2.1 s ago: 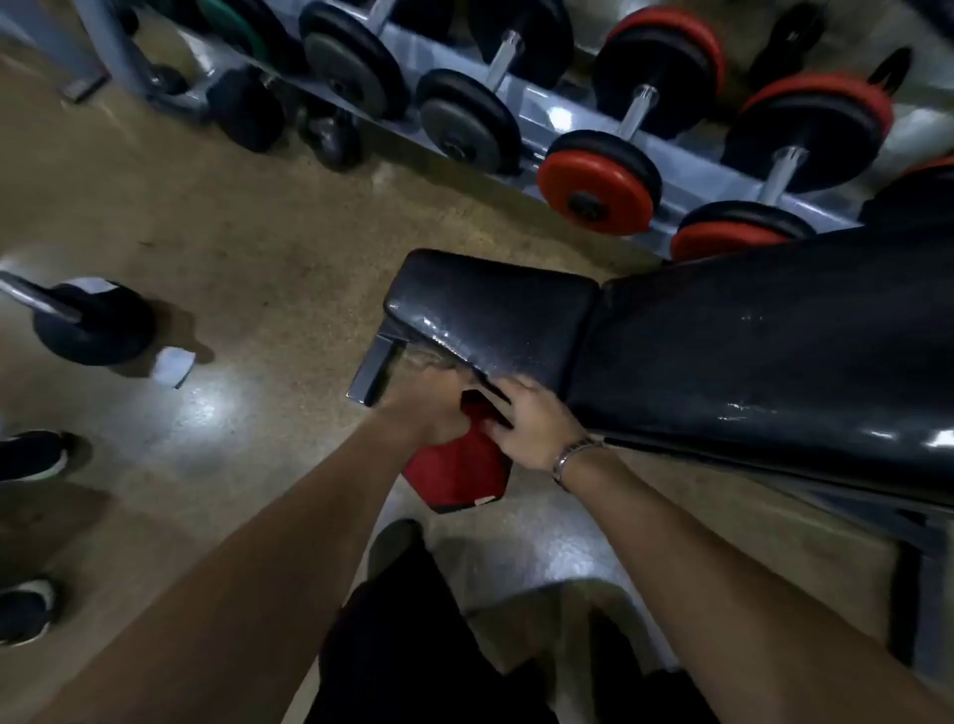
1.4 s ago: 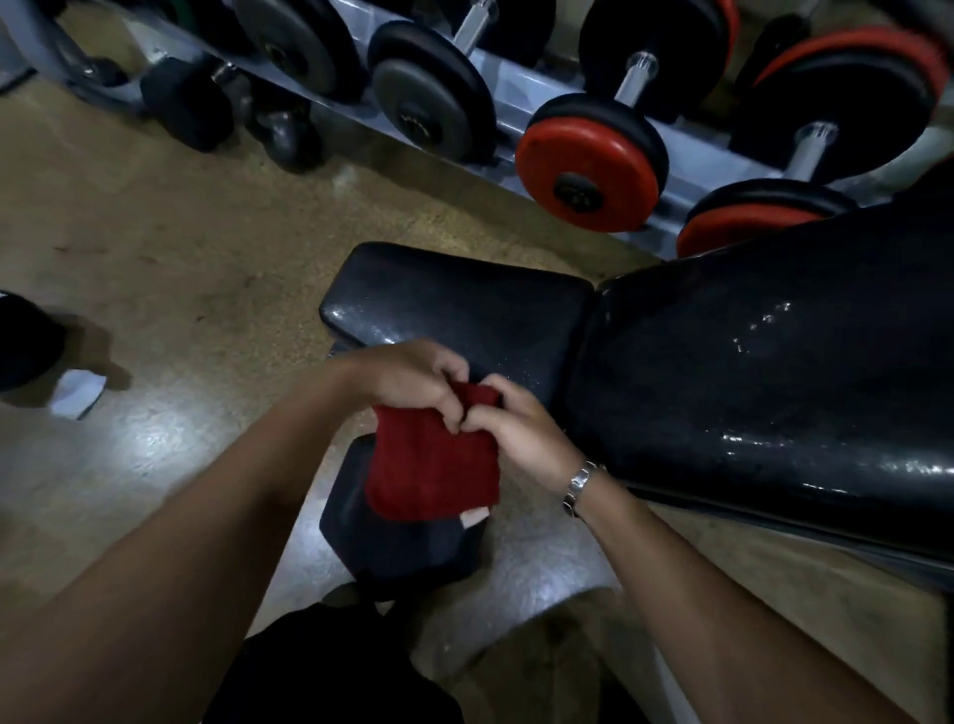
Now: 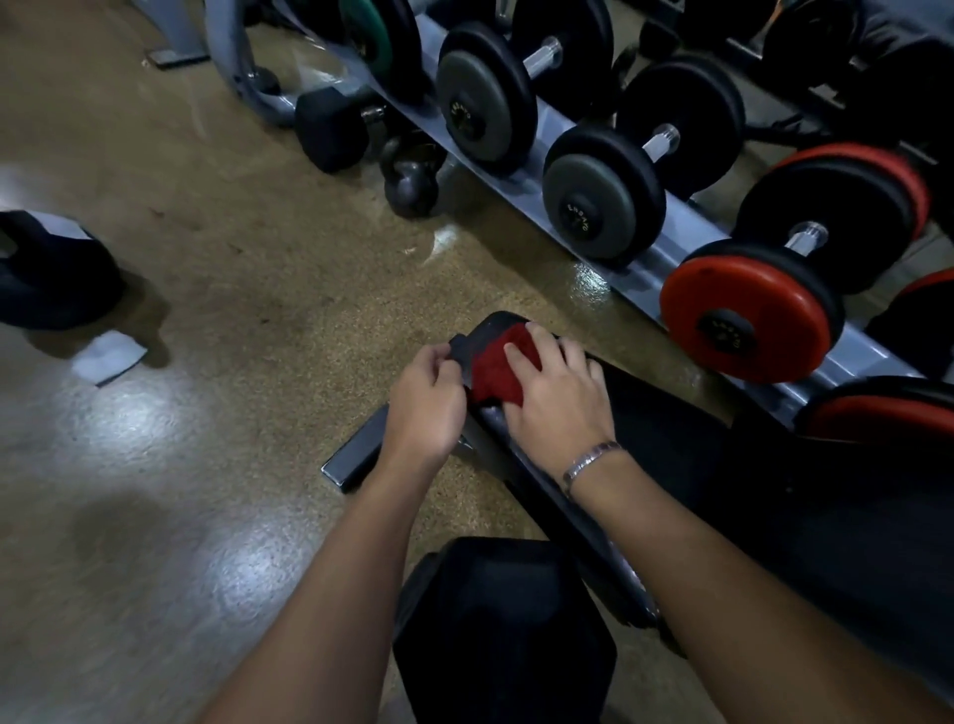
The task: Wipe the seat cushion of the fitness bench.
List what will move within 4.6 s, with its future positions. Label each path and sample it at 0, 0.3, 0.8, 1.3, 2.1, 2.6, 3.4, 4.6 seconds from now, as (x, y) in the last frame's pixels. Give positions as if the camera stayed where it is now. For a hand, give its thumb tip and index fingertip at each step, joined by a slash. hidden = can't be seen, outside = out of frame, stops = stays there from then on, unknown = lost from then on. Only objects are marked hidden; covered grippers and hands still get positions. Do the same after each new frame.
red towel: (499, 367) (491, 374) (484, 348) (478, 353) (500, 388) (510, 374) (548, 375) (573, 360)
left hand: (445, 357)/(453, 341) (437, 355)/(446, 344) (432, 352)/(442, 347) (424, 346)/(437, 344) (468, 344)/(474, 333) (529, 411)/(555, 359) (567, 422)/(582, 379) (593, 386)/(596, 352)
right hand: (507, 404)/(515, 348) (501, 410)/(486, 361) (491, 372)/(474, 343) (478, 381)/(464, 344) (509, 407)/(501, 364) (639, 444)/(624, 403) (704, 521)/(695, 487) (743, 563)/(737, 531)

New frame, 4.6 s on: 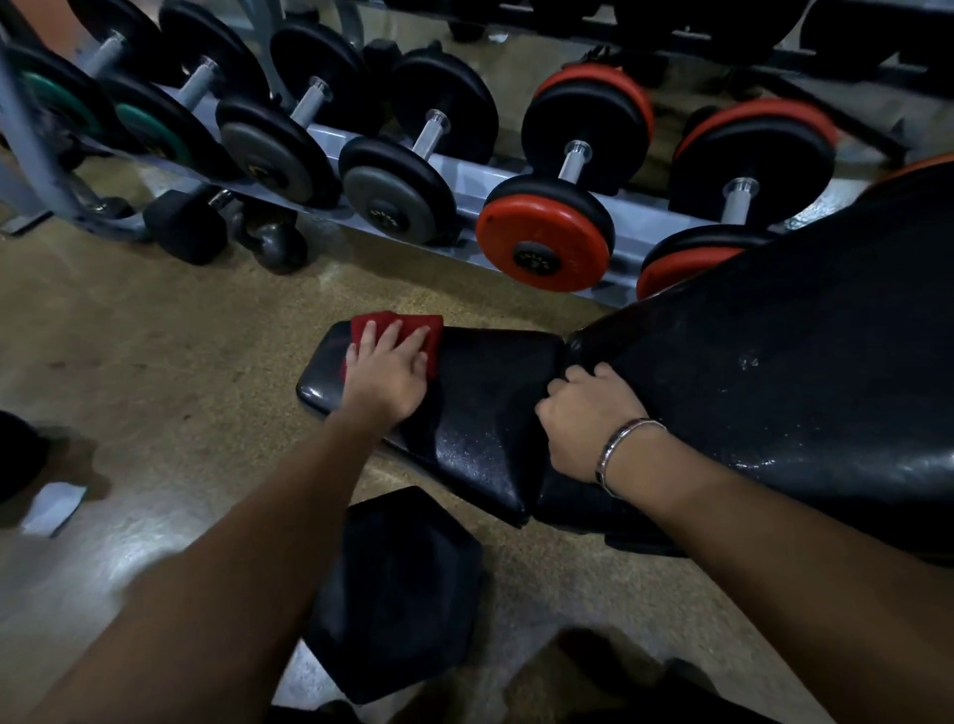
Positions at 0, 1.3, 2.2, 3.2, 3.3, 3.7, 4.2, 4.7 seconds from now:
red towel: (398, 337) (455, 373) (440, 409) (480, 392) (493, 406) (496, 407) (500, 445) (511, 356)
left hand: (419, 351)/(419, 323) (455, 400)/(473, 373) (433, 440)/(455, 408) (501, 427)/(512, 398) (514, 453)/(526, 427) (522, 457)/(536, 419) (511, 495)/(526, 442) (531, 392)/(537, 346)
right hand: (551, 436)/(551, 415) (559, 444)/(554, 421) stops

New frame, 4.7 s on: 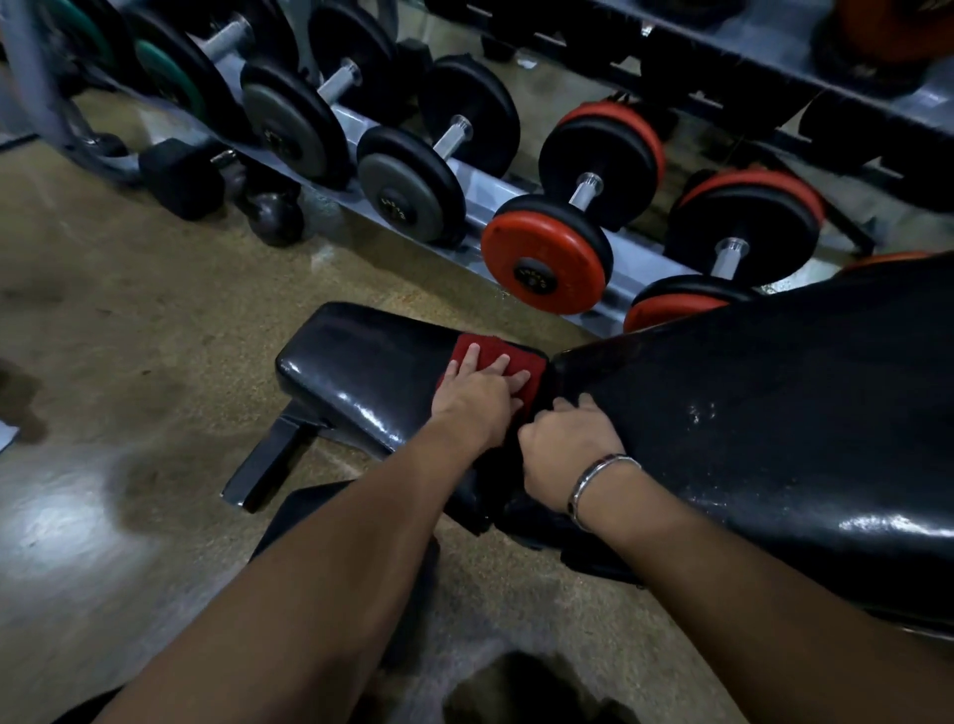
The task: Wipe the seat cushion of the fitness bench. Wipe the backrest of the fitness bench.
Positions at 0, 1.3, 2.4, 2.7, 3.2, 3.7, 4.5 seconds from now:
red towel: (498, 364) (481, 425) (521, 473) (534, 484) (539, 464) (573, 411) (539, 422)
left hand: (511, 402)/(524, 359) (488, 478)/(506, 453) (535, 496)/(539, 451) (547, 515)/(560, 478) (540, 482)/(552, 450) (559, 441)/(579, 407) (540, 440)/(541, 412)
right hand: (526, 460)/(532, 439) (528, 454)/(532, 439) (592, 464)/(583, 452) (615, 488)/(611, 456) (619, 493)/(615, 462) (616, 489)/(612, 457) (614, 485)/(604, 457)

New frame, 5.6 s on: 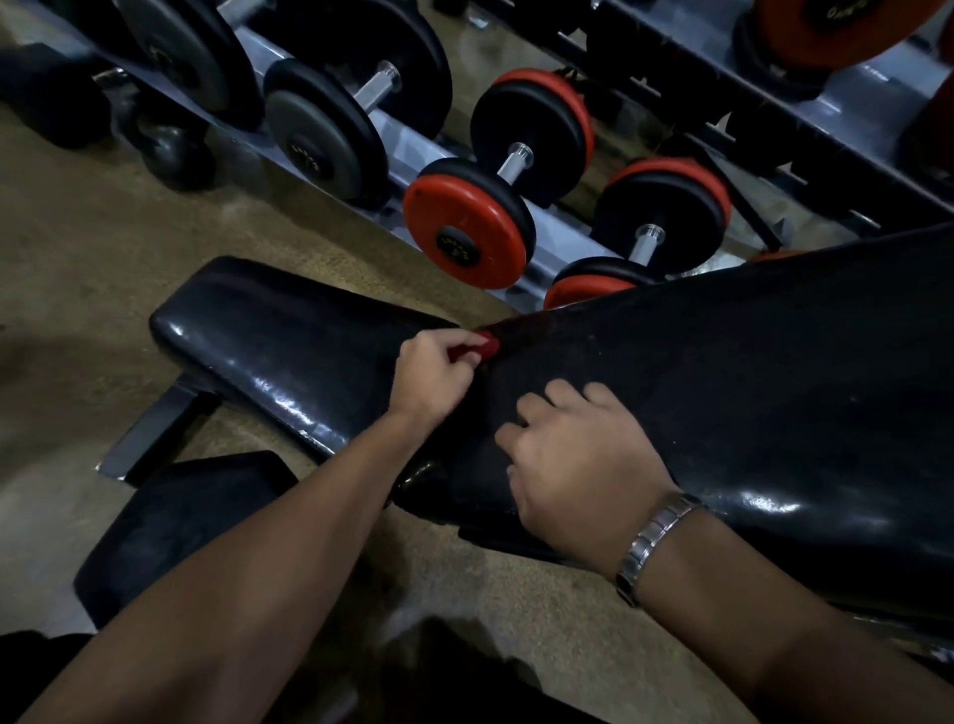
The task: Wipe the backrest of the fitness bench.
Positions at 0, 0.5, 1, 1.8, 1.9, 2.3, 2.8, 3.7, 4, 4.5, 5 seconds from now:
red towel: (481, 348) (489, 339) (491, 328) (493, 361) (504, 355) (494, 378) (487, 435) (476, 465) (514, 488) (509, 460) (535, 447)
left hand: (473, 356)/(485, 342) (484, 347)/(502, 334) (481, 334)/(504, 329) (486, 370)/(508, 352) (496, 360)/(519, 346) (484, 398)/(505, 381) (472, 455)/(500, 441) (458, 486)/(490, 470) (498, 525)/(533, 506) (494, 490)/(523, 466) (529, 479)/(564, 452)
right hand: (516, 489)/(528, 468) (518, 504)/(535, 482) (502, 470)/(505, 439) (504, 459)/(506, 444) (509, 454)/(509, 442) (528, 455)/(516, 438) (542, 460)/(529, 442) (569, 468)/(542, 453) (569, 465)/(534, 452) (613, 462)/(588, 452) (629, 488)/(623, 483)

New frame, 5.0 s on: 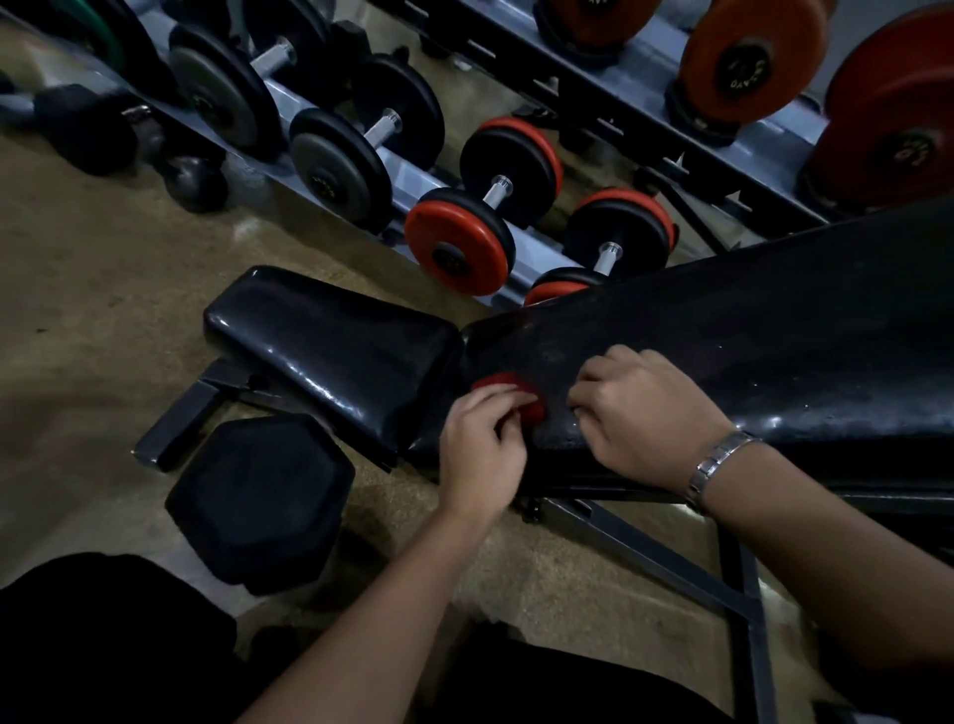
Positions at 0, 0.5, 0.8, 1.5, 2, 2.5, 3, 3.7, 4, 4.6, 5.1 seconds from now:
red towel: (516, 396) (529, 402) (517, 373) (514, 353) (534, 322) (553, 309) (557, 305) (558, 300) (556, 299) (563, 319) (576, 309)
left hand: (512, 419)/(537, 398) (512, 426)/(541, 416) (503, 388)/(531, 374) (496, 362)/(519, 357) (518, 327)/(541, 323) (535, 319)/(560, 313) (534, 314)/(559, 309) (552, 305)/(568, 283) (549, 300)/(569, 289) (550, 329)/(572, 313) (566, 310)/(590, 294)
right hand: (579, 412)/(578, 415) (568, 405)/(566, 407) (580, 413)/(578, 416) (586, 418)/(588, 420) (585, 420)/(588, 423) (573, 396)/(582, 394) (573, 376)/(576, 377) (609, 365)/(610, 367) (646, 339)/(634, 346) (676, 316)/(667, 316) (702, 315)/(681, 317)

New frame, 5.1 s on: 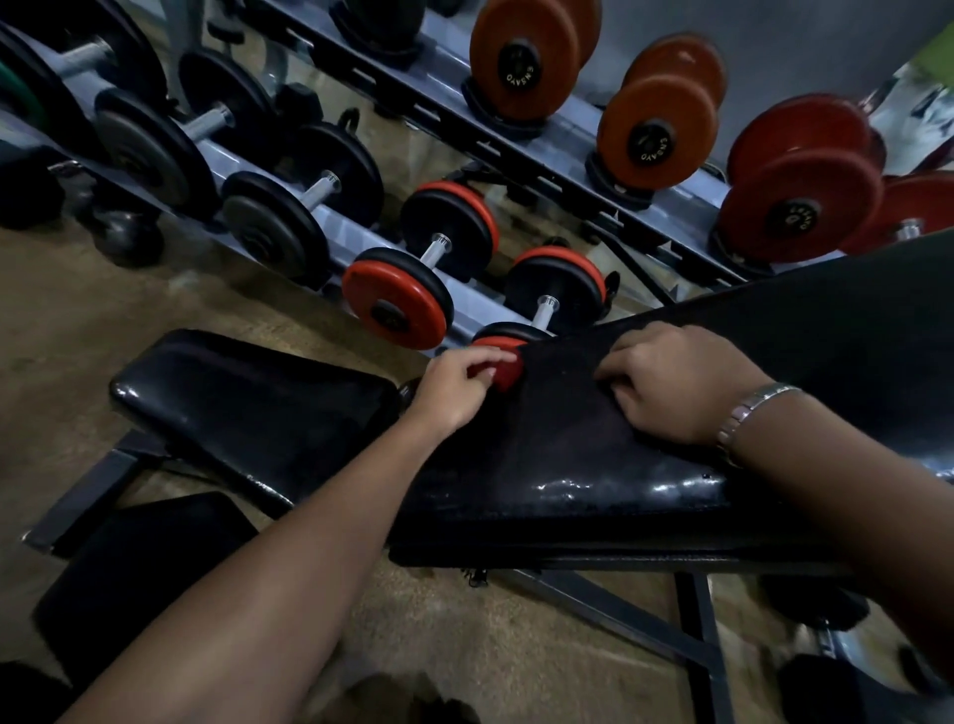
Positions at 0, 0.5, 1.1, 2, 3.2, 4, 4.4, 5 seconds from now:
red towel: (502, 370) (521, 354) (492, 380) (498, 400) (518, 488) (555, 472) (557, 469) (534, 409)
left hand: (492, 371)/(515, 355) (506, 359)/(532, 350) (476, 392)/(502, 380) (480, 412)/(511, 405) (492, 516)/(527, 511) (526, 491)/(565, 485) (524, 487)/(569, 483) (508, 419)/(546, 411)

